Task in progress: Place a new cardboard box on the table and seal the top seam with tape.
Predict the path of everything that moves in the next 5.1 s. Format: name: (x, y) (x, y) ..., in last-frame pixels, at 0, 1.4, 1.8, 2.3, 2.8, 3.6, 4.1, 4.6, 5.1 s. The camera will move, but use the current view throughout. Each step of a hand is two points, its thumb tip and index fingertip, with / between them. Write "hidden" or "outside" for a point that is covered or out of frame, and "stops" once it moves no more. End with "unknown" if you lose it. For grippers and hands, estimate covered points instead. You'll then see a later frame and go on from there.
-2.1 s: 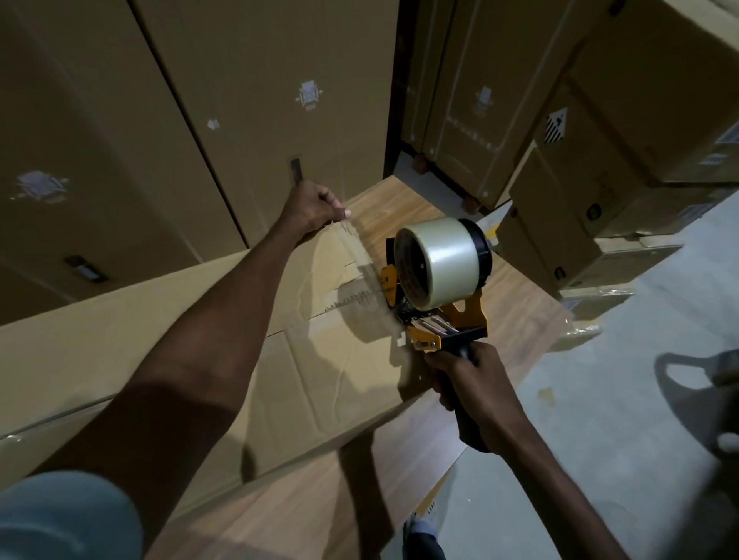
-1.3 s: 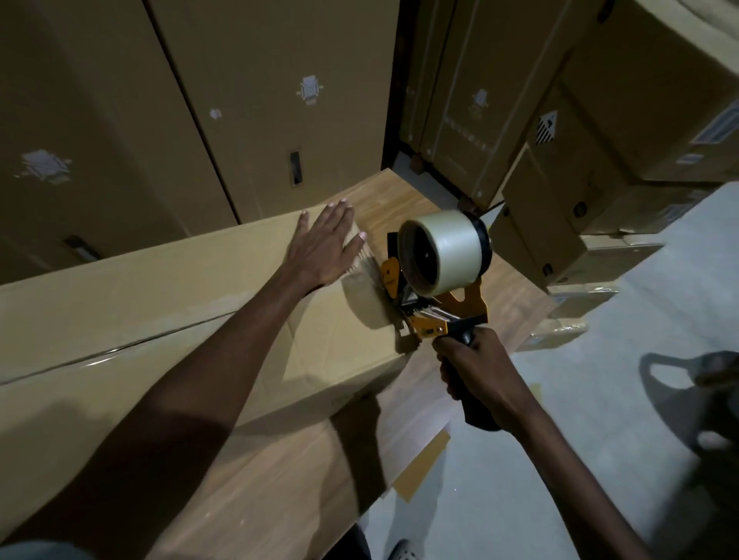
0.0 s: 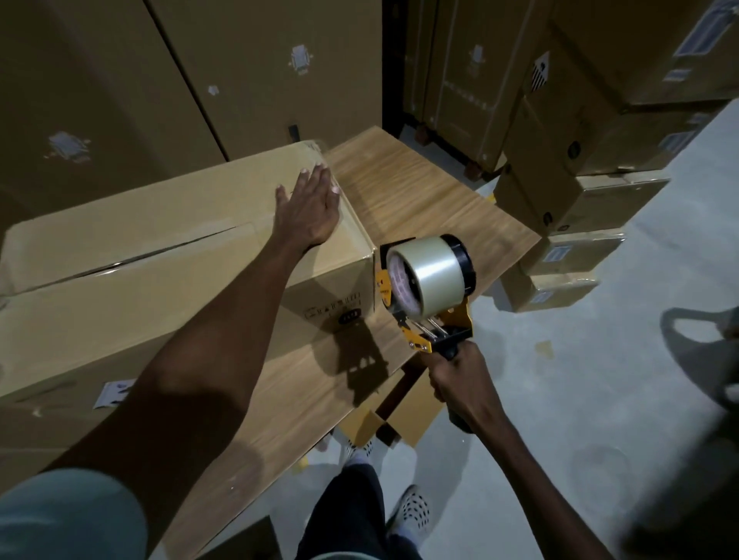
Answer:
long brown cardboard box: (179, 283) (179, 283) (179, 283) (179, 283) (179, 283) (175, 278) (157, 282) (150, 286) (160, 281)
orange and black tape dispenser: (427, 303) (454, 319) (459, 245) (459, 168) (444, 235) (442, 238) stops
left hand: (333, 189)/(323, 169) (333, 191)/(319, 168) (336, 192)/(318, 170) (335, 191)/(317, 168) (335, 191)/(316, 170) (347, 238)/(326, 214) (305, 286)/(300, 258) (275, 316)/(251, 291) (295, 325)/(248, 289)
right hand: (421, 354)/(432, 371) (447, 367)/(456, 380) (442, 294)/(452, 294) (451, 216)/(457, 215) (439, 276)/(441, 279) (430, 256)/(465, 238) (330, 258)/(328, 236) (279, 307)/(250, 276) (304, 309)/(254, 281)

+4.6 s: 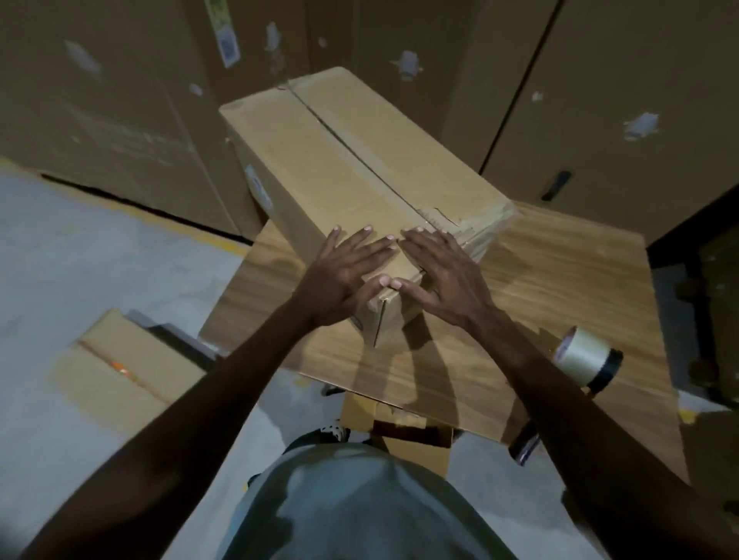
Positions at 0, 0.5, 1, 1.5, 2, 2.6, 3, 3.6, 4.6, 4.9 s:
long brown cardboard box: (352, 185) (362, 188) (366, 189) (387, 181) (410, 176) (415, 185) (415, 185) (419, 192) (408, 180) (406, 180)
left hand: (386, 277)/(393, 247) (391, 298)/(392, 244) (402, 290)/(385, 239) (419, 276)/(385, 223) (398, 264)/(383, 200) (395, 262)/(379, 195) (410, 263)/(378, 196) (409, 280)/(406, 220) (371, 253)/(382, 204) (372, 252)/(383, 204)
right hand: (394, 275)/(403, 238) (407, 295)/(402, 243) (429, 260)/(434, 218) (451, 241)/(469, 198) (439, 273)/(453, 228) (441, 275)/(456, 234) (459, 251)/(470, 223) (461, 257)/(469, 223) (389, 285)/(413, 220) (391, 271)/(413, 215)

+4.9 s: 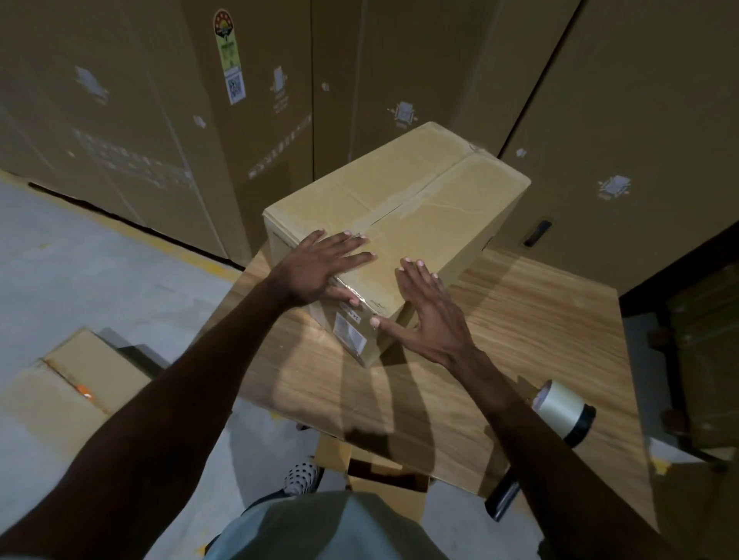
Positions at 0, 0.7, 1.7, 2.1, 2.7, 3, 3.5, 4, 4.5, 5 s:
long brown cardboard box: (396, 225) (389, 226) (407, 240) (408, 238) (403, 247) (399, 262) (411, 270) (431, 253) (449, 245) (454, 242)
left hand: (359, 297)/(372, 250) (366, 303)/(373, 256) (370, 312)/(368, 247) (401, 328)/(387, 274) (427, 327)/(408, 287) (474, 328)/(434, 287) (348, 208)/(330, 175) (341, 179)/(320, 153) (365, 194)/(362, 163) (406, 237)/(377, 202)
right hand: (376, 318)/(401, 263) (378, 322)/(404, 270) (401, 328)/(419, 285) (434, 329)/(437, 291) (460, 299)/(470, 267) (483, 275)/(494, 259) (384, 236)/(424, 220) (391, 207)/(428, 192) (379, 199)/(425, 191) (418, 227)/(444, 202)

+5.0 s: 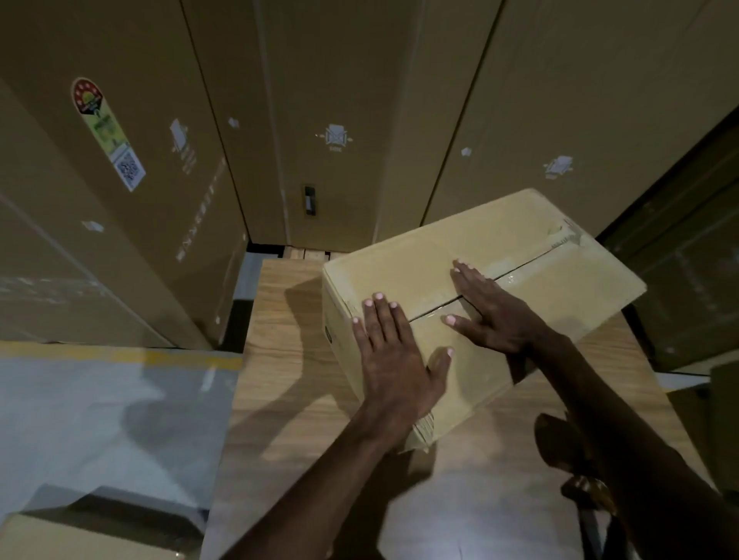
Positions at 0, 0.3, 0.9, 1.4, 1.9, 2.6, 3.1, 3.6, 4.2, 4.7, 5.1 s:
orange and black tape dispenser: (606, 491) (606, 491) (631, 483) (624, 458) (712, 436) (560, 315) (546, 327) (558, 340) (493, 345) (442, 339) (428, 336)
left hand: (445, 342)/(388, 299) (461, 350)/(412, 303) (535, 401)/(490, 338) (533, 411)/(495, 341) (544, 379)/(506, 337) (444, 278)/(450, 301) (434, 291)/(438, 277) (413, 281)/(413, 255) (349, 259)/(351, 255) (340, 253)/(318, 233) (334, 256)/(317, 236)
right hand: (448, 318)/(455, 268) (470, 331)/(495, 285) (616, 519)/(649, 537) (608, 502)/(602, 514) (675, 510)/(669, 501) (511, 387)/(512, 397) (504, 397)/(501, 402) (523, 415)/(522, 418) (475, 420)/(478, 431) (428, 413)/(428, 422) (414, 408)/(417, 418)

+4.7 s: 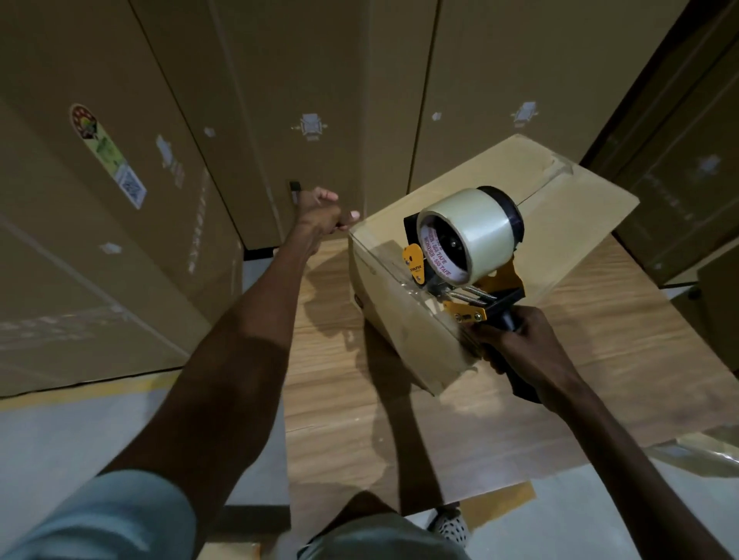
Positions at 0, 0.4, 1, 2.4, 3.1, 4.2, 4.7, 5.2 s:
orange and black tape dispenser: (468, 266) (454, 267) (449, 275) (540, 373) (535, 412) (689, 323) (612, 352) (609, 353)
left hand: (356, 217)/(334, 201) (350, 222)/(332, 207) (345, 219)/(331, 218) (431, 278)/(422, 245) (448, 291)/(444, 259) (476, 298)/(455, 267) (495, 296)/(472, 264) (494, 296)/(472, 264)
right hand: (471, 325)/(473, 333) (458, 326)/(462, 334) (455, 331)/(455, 339) (539, 433)/(542, 444) (537, 475)/(549, 489) (643, 357)/(665, 365) (590, 391)/(586, 397) (586, 386)/(593, 399)

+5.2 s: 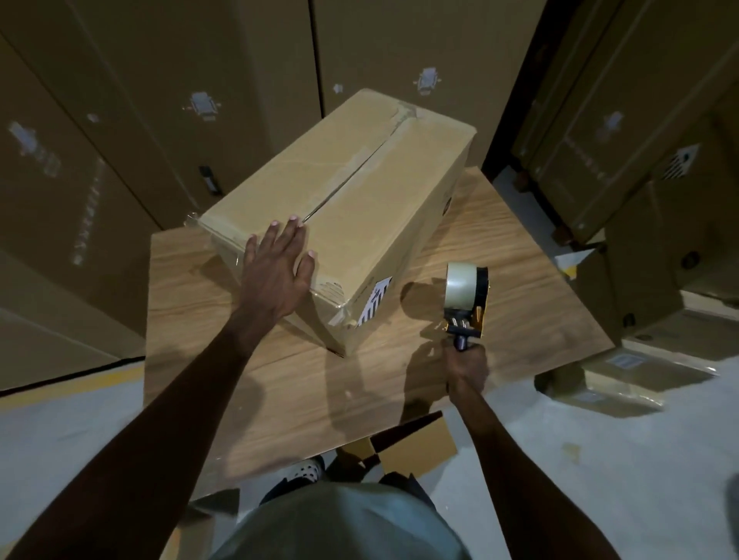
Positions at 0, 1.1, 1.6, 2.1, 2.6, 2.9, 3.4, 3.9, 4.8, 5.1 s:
long brown cardboard box: (346, 208) (346, 208) (346, 208) (352, 210) (352, 212) (328, 211) (303, 222) (288, 224) stops
left hand: (309, 253)/(299, 224) (293, 264)/(296, 240) (294, 265)/(296, 240) (296, 274)/(298, 234) (283, 295)/(291, 233) (292, 304)/(281, 244) (261, 313)/(261, 251) (271, 323)/(263, 264) (280, 323)/(268, 265) (287, 324)/(272, 269)
right hand: (442, 337)/(454, 350) (321, 322)/(324, 272) (324, 325)/(324, 277) (320, 317)/(325, 276) (309, 309)/(325, 273) (321, 321)/(330, 270) (313, 322)/(328, 280) (318, 324)/(319, 264) (324, 303)/(323, 247) (303, 304)/(325, 253)

